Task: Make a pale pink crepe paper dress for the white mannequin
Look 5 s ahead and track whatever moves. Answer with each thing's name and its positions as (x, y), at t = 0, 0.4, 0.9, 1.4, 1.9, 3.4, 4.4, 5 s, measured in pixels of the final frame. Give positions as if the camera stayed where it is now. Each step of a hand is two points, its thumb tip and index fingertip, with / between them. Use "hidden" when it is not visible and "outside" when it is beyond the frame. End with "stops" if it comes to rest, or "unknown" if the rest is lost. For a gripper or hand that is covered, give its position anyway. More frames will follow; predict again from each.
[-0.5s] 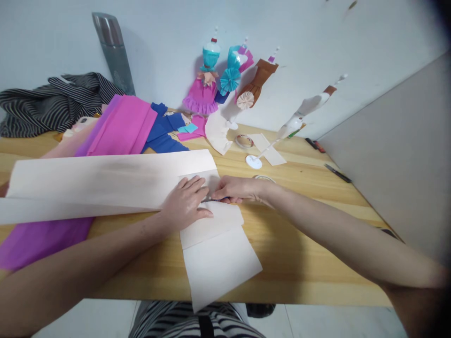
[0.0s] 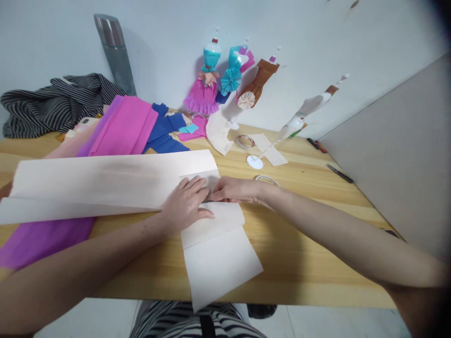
blue thread snips: (212, 199) (211, 201) (216, 200) (211, 199) (205, 200) (201, 202) (194, 205) (196, 204)
left hand: (216, 216)/(208, 197) (215, 217)/(207, 196) (216, 216)/(213, 184) (191, 199)/(194, 193) (188, 223)/(191, 197) (194, 220)/(192, 195) stops
right hand: (210, 200)/(222, 200) (209, 202)/(219, 202) (212, 198)/(221, 202) (208, 200)/(220, 203) (198, 201)/(210, 204) (198, 202)/(208, 206) (190, 205)/(203, 207) (192, 202)/(204, 206)

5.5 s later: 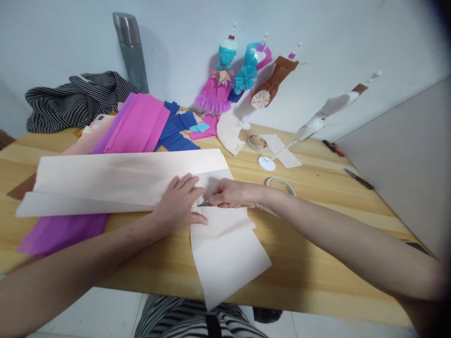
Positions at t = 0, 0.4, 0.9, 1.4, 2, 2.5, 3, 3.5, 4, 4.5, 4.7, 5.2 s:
long pale pink crepe paper sheet: (130, 183) (130, 183) (130, 183) (130, 183) (130, 183) (146, 186) (106, 157) (111, 175) (96, 145) (83, 154) stops
pale pink crepe paper rectangle: (228, 253) (228, 253) (228, 253) (228, 253) (226, 263) (226, 255) (226, 255) (226, 255) (226, 255) (209, 226) (210, 225) (206, 223)
blue thread snips: (209, 204) (204, 205) (205, 205) (204, 205) (228, 230) (229, 239) (229, 240) (228, 240) (228, 240) (232, 226) (254, 231) (247, 210)
left hand: (205, 222)/(203, 193) (205, 223)/(203, 194) (205, 223)/(202, 193) (205, 224)/(202, 193) (206, 229)/(204, 186) (158, 162)/(164, 156) (128, 136)/(136, 140) (138, 164)/(135, 160) (105, 125)/(101, 125) (197, 190)/(185, 194) (203, 175)/(207, 169) unknown
right hand: (208, 204)/(217, 206) (203, 204)/(212, 206) (205, 204)/(214, 206) (204, 205)/(211, 206) (223, 234)/(221, 232) (231, 239)/(226, 240) (231, 240)/(223, 239) (232, 240)/(222, 239) (232, 239)/(222, 239) (232, 228)/(228, 229) (244, 225)/(250, 230) (280, 155)/(269, 146)

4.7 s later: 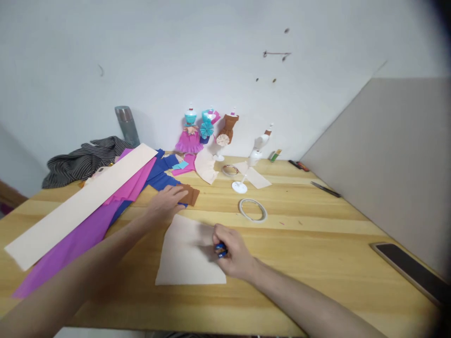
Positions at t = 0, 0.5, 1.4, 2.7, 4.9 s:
pale pink crepe paper rectangle: (192, 252) (192, 252) (195, 254) (177, 247) (211, 262)
blue thread snips: (221, 249) (217, 230) (213, 208) (209, 214) (216, 194)
white mini mannequin: (255, 157) (255, 156) (218, 177) (214, 179) (215, 178)
small brown crepe paper piece: (188, 195) (177, 194) (159, 193) stops
right hand: (212, 244)/(218, 248) (243, 181)/(235, 175) (213, 207)/(198, 196) (213, 213)/(193, 198) (211, 176)/(211, 170)

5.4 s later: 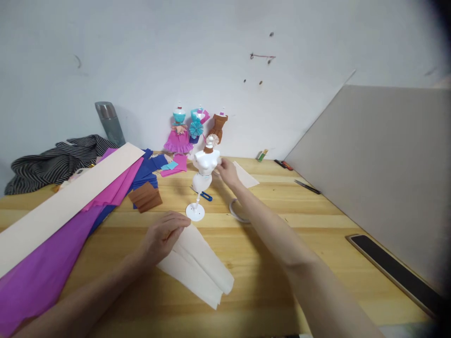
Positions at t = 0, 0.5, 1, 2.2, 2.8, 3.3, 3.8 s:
curved pale pink paper scrap: (217, 174) (220, 228) (210, 265) hidden hidden hidden hidden
left hand: (182, 225)/(191, 227) (230, 242)/(223, 225) unknown
right hand: (212, 163)/(213, 163) (227, 229)/(229, 226) (198, 299)/(197, 262) (237, 200)/(239, 196) (374, 324)/outside unknown

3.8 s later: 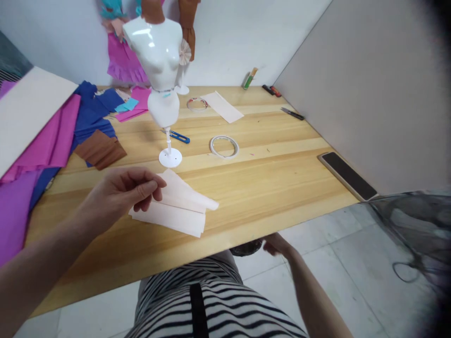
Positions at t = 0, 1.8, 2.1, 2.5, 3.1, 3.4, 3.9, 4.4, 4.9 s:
pale pink crepe paper rectangle: (175, 207) (181, 189) (177, 155) (162, 191) (167, 240) (186, 233) (211, 198) (205, 195) (198, 196)
left hand: (158, 185)/(161, 188) (89, 170)/(90, 161) (50, 146)/(40, 130) (94, 192)/(82, 196) (163, 210)/(164, 155) (184, 198)/(181, 155) (163, 198)/(153, 197) (159, 185)/(150, 184) (150, 185)/(143, 185)
right hand: (253, 234)/(254, 237) (196, 180)/(188, 176) (190, 238)/(166, 194) (234, 226)/(192, 174) (227, 184)/(200, 152) (209, 181)/(205, 174) (243, 164)/(248, 158) (249, 164)/(244, 147) (251, 164)/(248, 155)

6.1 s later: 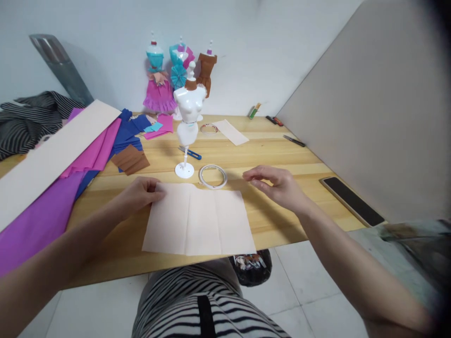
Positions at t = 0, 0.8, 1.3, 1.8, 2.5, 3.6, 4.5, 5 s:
pale pink crepe paper rectangle: (199, 221) (221, 234) (227, 198) (238, 202) (249, 249) (268, 242) (166, 235) (166, 235)
white tape roll: (213, 177) (213, 177) (213, 177) (213, 177) (213, 177) (235, 168) hidden hidden
left hand: (170, 196)/(160, 198) (189, 188)/(187, 196) (197, 199)/(195, 199) (231, 197)/(226, 183) (215, 214)/(214, 216) (220, 180)/(219, 183) (98, 102)/(114, 97) (189, 165)/(189, 174)
right hand: (250, 182)/(245, 180) (213, 200)/(219, 203) (239, 168)/(238, 169) (229, 166)/(229, 169) (235, 204)/(228, 181) (243, 213)/(253, 219) (181, 175)/(187, 178) unknown

